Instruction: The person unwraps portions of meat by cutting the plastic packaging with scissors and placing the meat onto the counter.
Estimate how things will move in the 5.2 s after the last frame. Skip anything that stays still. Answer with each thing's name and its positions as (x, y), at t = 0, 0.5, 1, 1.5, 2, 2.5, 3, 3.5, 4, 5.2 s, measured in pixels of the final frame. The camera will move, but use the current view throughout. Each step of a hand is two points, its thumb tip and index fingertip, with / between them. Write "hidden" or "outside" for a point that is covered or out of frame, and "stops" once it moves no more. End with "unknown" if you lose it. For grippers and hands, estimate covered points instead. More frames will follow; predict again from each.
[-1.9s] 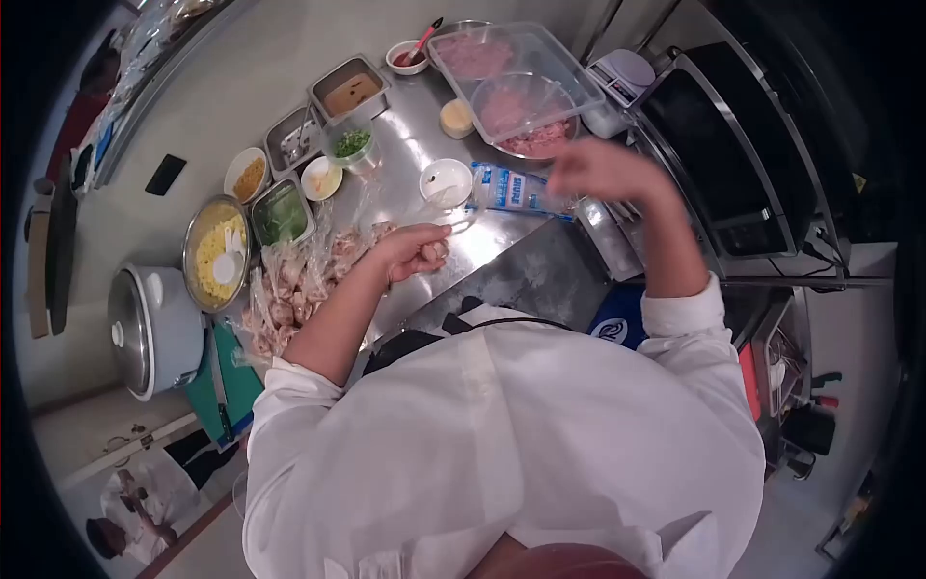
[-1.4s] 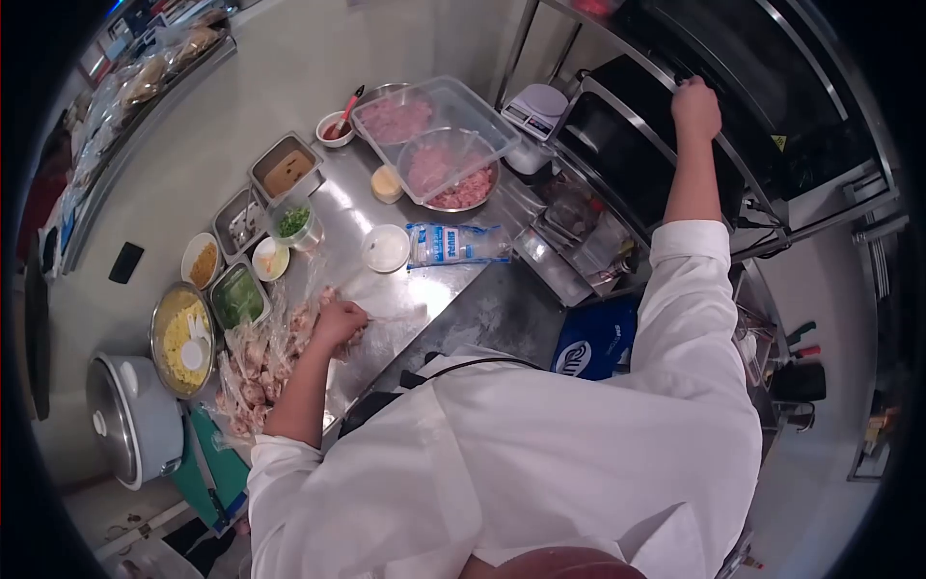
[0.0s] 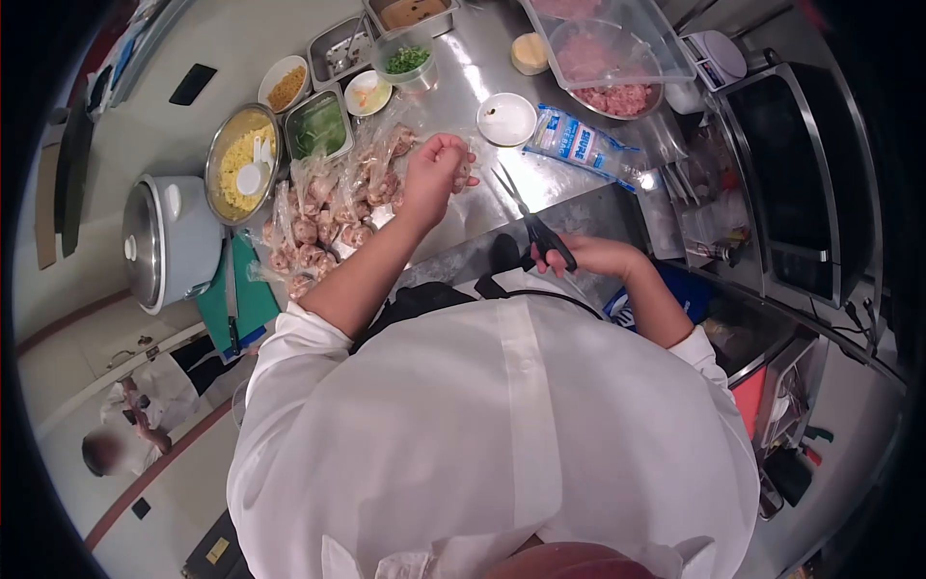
black-handled scissors: (532, 224) (538, 226) (540, 220) (539, 222) (541, 197) (552, 215) (533, 175) (510, 163) (540, 157) (554, 204)
plastic-wrapped meat portion: (462, 172) (491, 199) (493, 200) (487, 185) (467, 65) stops
plastic-wrapped meat portion: (401, 140) (401, 140) (401, 140) (401, 140) (409, 146) (418, 152) (428, 159) (471, 164) (474, 146) (466, 71)
left hand: (462, 148)/(467, 150) (503, 178)/(504, 181) (511, 178)/(512, 184) (498, 167)/(504, 167) (465, 78)/(461, 62) (422, 135)/(422, 132) (439, 131)/(438, 133) (491, 129)/(482, 131) (482, 77)/(480, 86) (458, 92)/(453, 68)
right hand: (542, 260)/(535, 258) (539, 257)/(533, 252) (543, 253)/(539, 253) (538, 245)/(556, 259) (552, 225)/(574, 217) (557, 243)/(576, 246) (549, 219)/(574, 180) (531, 195)/(552, 160) (547, 192)/(580, 188) (561, 231)/(573, 229)

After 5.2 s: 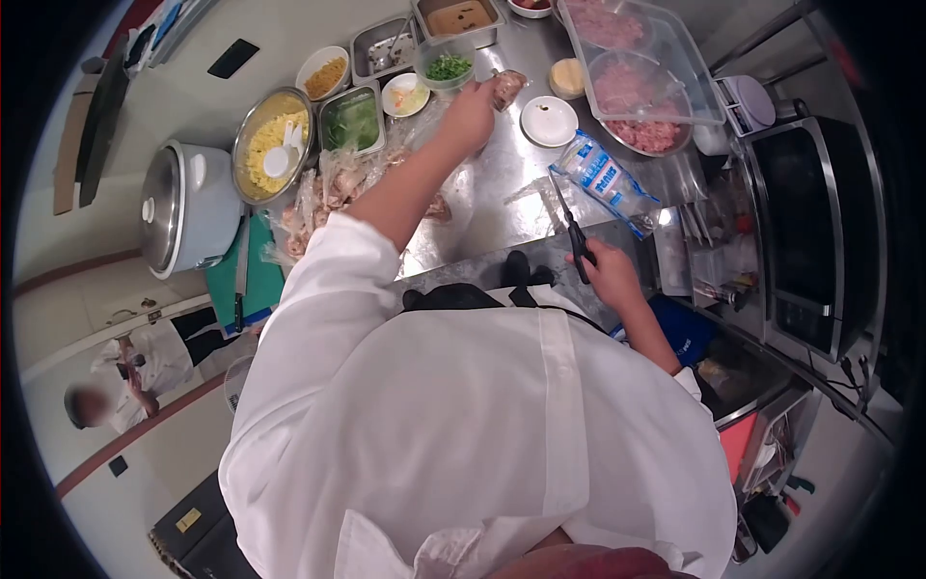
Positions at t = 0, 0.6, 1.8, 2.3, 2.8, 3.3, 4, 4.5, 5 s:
black-handled scissors: (573, 230) (542, 186) (544, 171) (473, 198) (492, 153) (547, 117) (586, 208) (512, 226) (513, 151)
plastic-wrapped meat portion: hidden hidden (405, 175) (383, 176) (457, 143) (512, 103) (526, 82) stops
plastic-wrapped meat portion: (437, 208) (437, 208) (437, 208) (437, 208) (437, 208) (437, 208) (437, 208) (451, 152) (454, 146)
left hand: (495, 108)/(493, 84) (435, 164)/(431, 135) (390, 192)/(377, 179) (362, 152)/(354, 157) (458, 116)/(455, 109) (501, 42)/(486, 46) (437, 161)/(424, 159) (449, 137)/(455, 142) (477, 87)/(475, 90)
right hand: (577, 257)/(588, 257) (548, 215)/(557, 203) (549, 204)/(549, 195) (500, 238)/(522, 188) (506, 204)/(548, 175) (552, 139)/(579, 140) (573, 223)/(578, 244) (514, 270)/(552, 249) (526, 205)/(568, 176)

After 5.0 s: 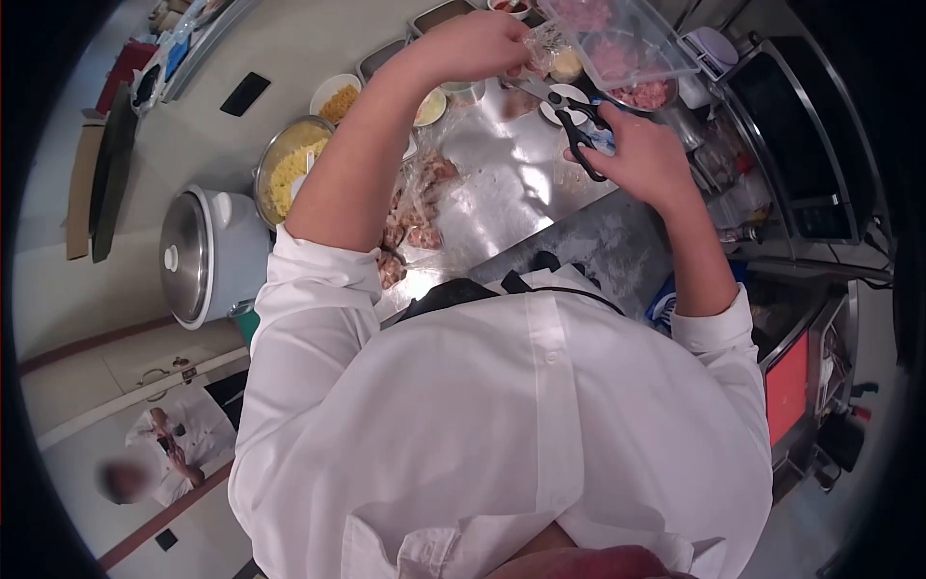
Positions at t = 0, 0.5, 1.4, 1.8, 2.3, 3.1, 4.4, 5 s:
black-handled scissors: (561, 107) (555, 117) (622, 171) (595, 180) (554, 161) (562, 134) (572, 163) (527, 181)
plastic-wrapped meat portion: (440, 168) (440, 168) (440, 168) (440, 168) (497, 116) (518, 130) (489, 156) (489, 156)
left hand: (526, 56)/(518, 62) (547, 69)/(543, 82) (570, 161)/(553, 145) (451, 141)/(440, 132) (468, 94)/(465, 105) (544, 79)/(527, 78) (378, 220)/(374, 221) (403, 230)/(400, 230)
right hand: (585, 148)/(608, 120) (564, 156)/(594, 153) (613, 190)/(619, 203) (593, 204)/(595, 207) (572, 200)/(592, 171) (577, 167)/(601, 160) (573, 188)/(576, 195) (533, 211)/(540, 218)

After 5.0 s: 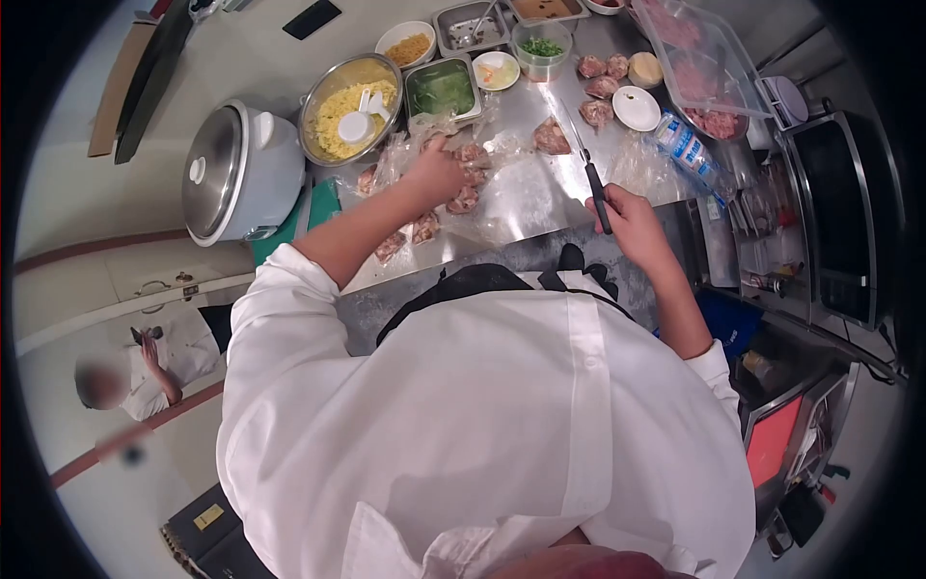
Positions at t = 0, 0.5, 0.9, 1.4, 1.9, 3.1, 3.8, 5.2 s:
black-handled scissors: (592, 172) (564, 160) (574, 134) (600, 115) (626, 123) (653, 161) (576, 114) (633, 171)
plastic-wrapped meat portion: hidden (473, 157) (533, 128) (568, 105) (573, 113) stops
plastic-wrapped meat portion: hidden hidden hidden hidden hidden (471, 169) (548, 111) (602, 87)
plastic-wrapped meat portion: hidden hidden hidden hidden hidden hidden (483, 156) (462, 183)
left hand: (450, 188)/(446, 188) (488, 104)/(475, 109) (524, 89)/(522, 89) (580, 67)/(590, 73) (580, 62)/(581, 63) (475, 126)/(476, 135) (568, 54)/(557, 67) (486, 155)/(474, 157)
right hand: (591, 203)/(594, 212) (586, 204)/(609, 169) (590, 181)/(616, 152) (614, 148)/(637, 131) (630, 139)/(649, 139) (649, 179)/(653, 172) (595, 152)/(612, 127) (628, 200)/(629, 200)

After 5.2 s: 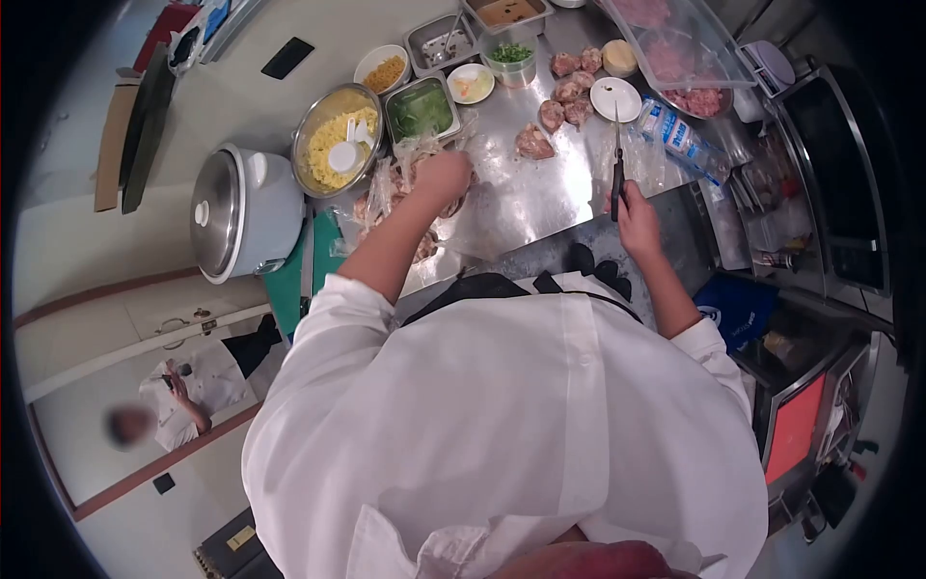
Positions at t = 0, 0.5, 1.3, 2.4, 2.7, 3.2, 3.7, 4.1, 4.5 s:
black-handled scissors: (618, 165) (567, 137) (587, 101) (637, 166) (620, 162) (566, 142) (576, 104) (592, 96) (631, 100)
plastic-wrapped meat portion: (451, 200) (508, 138) (555, 109) (528, 96) (528, 96) (528, 96) hidden hidden hidden
plastic-wrapped meat portion: hidden (460, 173) (460, 173) (465, 171) (466, 171) (497, 135) (536, 103) (530, 101) (528, 101)
left hand: (469, 170)/(459, 173) (503, 99)/(496, 119) (573, 59)/(559, 72) (493, 152)/(489, 145) (475, 149)/(462, 151) (490, 84)/(491, 105) (544, 54)/(538, 68) (574, 56)/(558, 70) (556, 53)/(549, 43)
right hand: (616, 196)/(617, 194) (589, 180)/(608, 136) (595, 137)/(621, 120) (631, 189)/(639, 194) (621, 190)/(632, 191) (590, 180)/(610, 141) (601, 141)/(622, 114) (617, 125)/(630, 115) (637, 126)/(655, 134)

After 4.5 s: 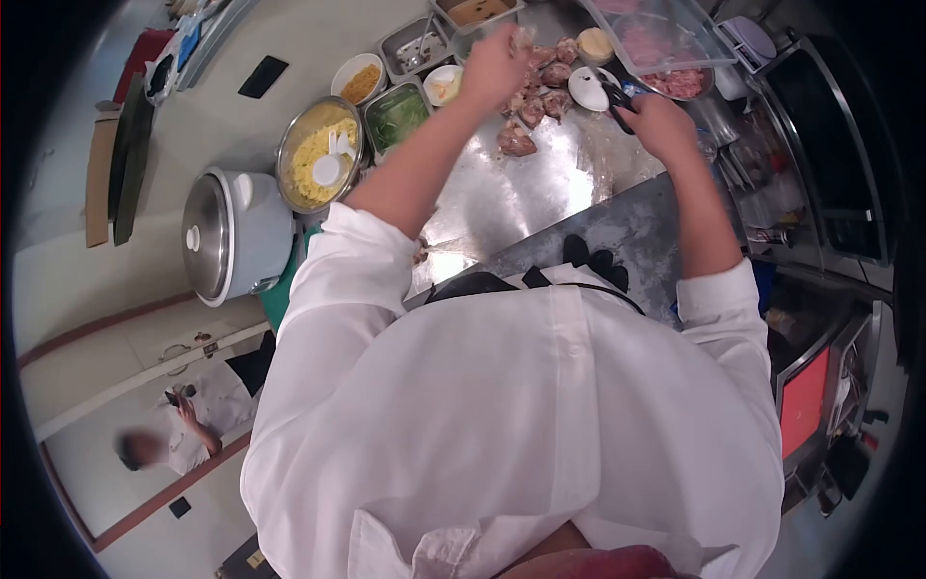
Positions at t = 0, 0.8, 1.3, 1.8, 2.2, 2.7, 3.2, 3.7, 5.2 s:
black-handled scissors: (609, 88) (629, 149) (557, 145) (494, 141) (538, 108) (594, 95) (639, 163) (631, 193) (560, 105)
plastic-wrapped meat portion: hidden hidden (393, 182) (411, 157) (482, 122) (570, 92) stops
plastic-wrapped meat portion: hidden hidden (426, 217) (426, 217) (426, 217) (426, 217) (426, 217) (426, 217) (515, 109)
left hand: (528, 48)/(520, 38) (412, 177)/(411, 177) (343, 155)/(358, 166) (365, 76)/(381, 97) (486, 36)/(494, 59) (509, 20)/(519, 25) (604, 191)/(618, 161) (419, 182)/(406, 176) (531, 64)/(513, 67)
right hand: (617, 114)/(636, 121) (626, 177)/(629, 187) (563, 181)/(578, 170) (538, 175)/(547, 129) (574, 145)/(582, 116) (599, 118)/(618, 120) (638, 192)/(640, 192) (630, 225)/(629, 224) (579, 124)/(595, 118)

